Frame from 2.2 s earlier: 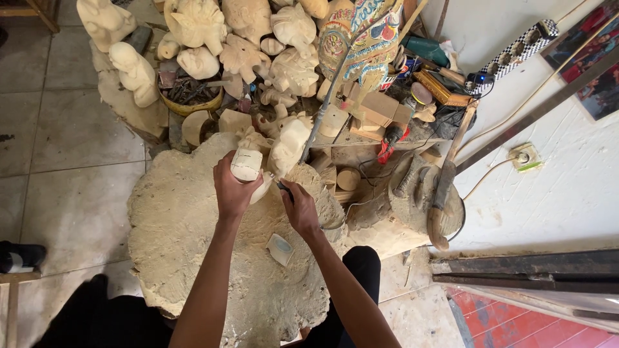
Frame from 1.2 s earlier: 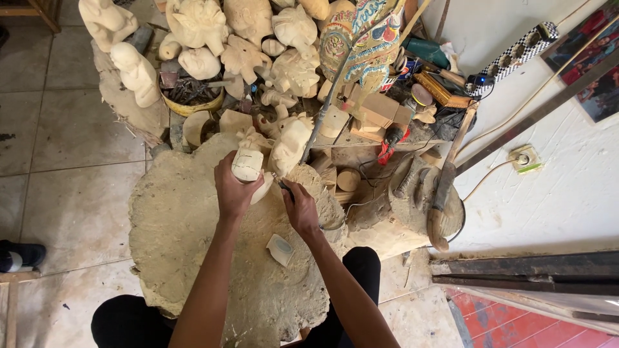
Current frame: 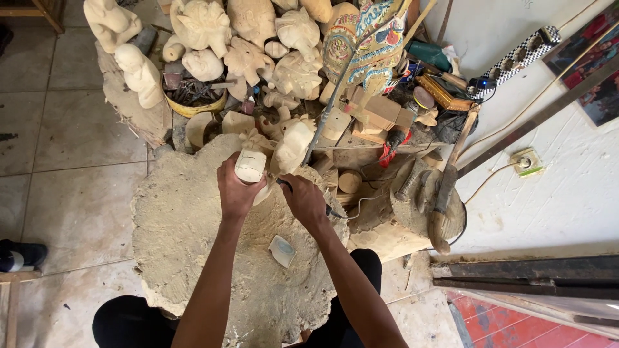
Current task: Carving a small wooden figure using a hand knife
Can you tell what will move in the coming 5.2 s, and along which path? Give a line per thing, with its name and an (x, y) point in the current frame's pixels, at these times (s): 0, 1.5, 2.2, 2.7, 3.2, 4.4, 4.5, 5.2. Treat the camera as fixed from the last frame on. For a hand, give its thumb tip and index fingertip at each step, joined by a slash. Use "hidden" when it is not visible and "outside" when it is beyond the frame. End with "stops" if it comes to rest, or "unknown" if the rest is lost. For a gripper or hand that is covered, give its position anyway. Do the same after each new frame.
left hand: (263, 177)/(239, 155) (263, 177)/(240, 155) (263, 177)/(240, 155) (264, 177)/(239, 155) (264, 177)/(240, 156) (266, 183)/(240, 158) (267, 186)/(243, 159) (277, 175)/(249, 154)

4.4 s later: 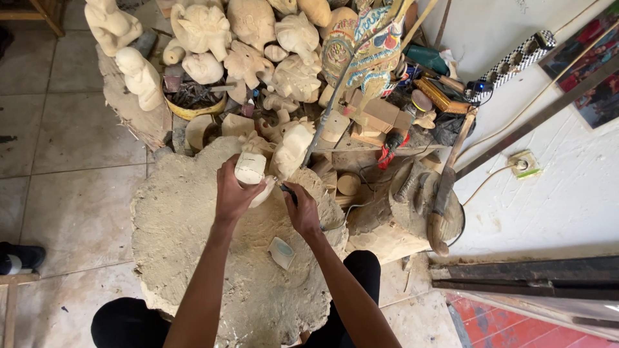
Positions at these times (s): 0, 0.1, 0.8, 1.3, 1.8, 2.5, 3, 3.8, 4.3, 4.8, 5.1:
left hand: (266, 184)/(240, 159) (267, 187)/(242, 161) (276, 176)/(249, 155) (276, 167)/(248, 154) (275, 161)/(248, 155) (267, 160)/(247, 156) stops

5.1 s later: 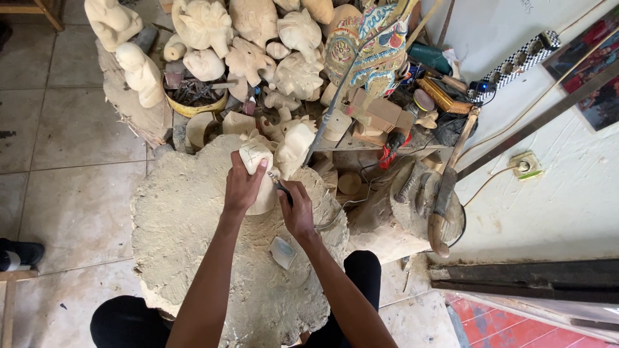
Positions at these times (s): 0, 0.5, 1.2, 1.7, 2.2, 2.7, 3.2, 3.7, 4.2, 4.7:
dark corded carving tool: (284, 190) (284, 189) (286, 187) (285, 187) (286, 189) (284, 189) (281, 192) (284, 183) (292, 175) (289, 176)
right hand: (280, 189)/(280, 180) (281, 189)/(280, 181) (282, 187)/(282, 179) (282, 187)/(281, 180) (282, 189)/(281, 180) (279, 189)/(278, 180) (277, 191)/(275, 182) (278, 183)/(272, 177) (290, 177)/(285, 170) (288, 178)/(284, 170)

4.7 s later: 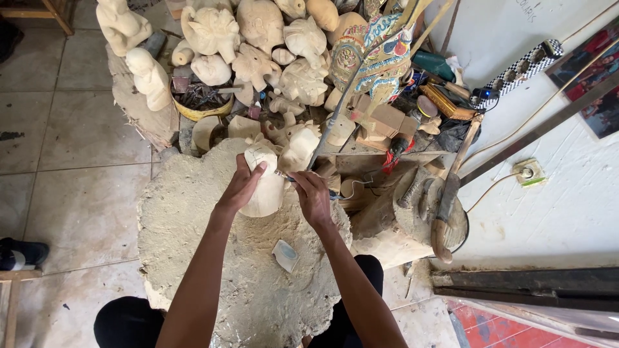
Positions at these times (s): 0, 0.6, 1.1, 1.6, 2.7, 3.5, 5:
dark corded carving tool: (294, 180) (290, 188) (286, 192) (289, 189) (284, 192) (291, 181) (289, 180)
left hand: (264, 166)/(253, 162) (265, 163)/(254, 159) (265, 167)/(254, 164) (265, 165)/(248, 163) (269, 164)/(248, 139) (268, 168)/(262, 150) (264, 165)/(257, 147)
right hand: (293, 182)/(289, 174) (285, 188)/(282, 179) (283, 194)/(281, 185) (287, 189)/(285, 180) (282, 191)/(280, 185) (290, 182)/(287, 175) (288, 182)/(287, 174)

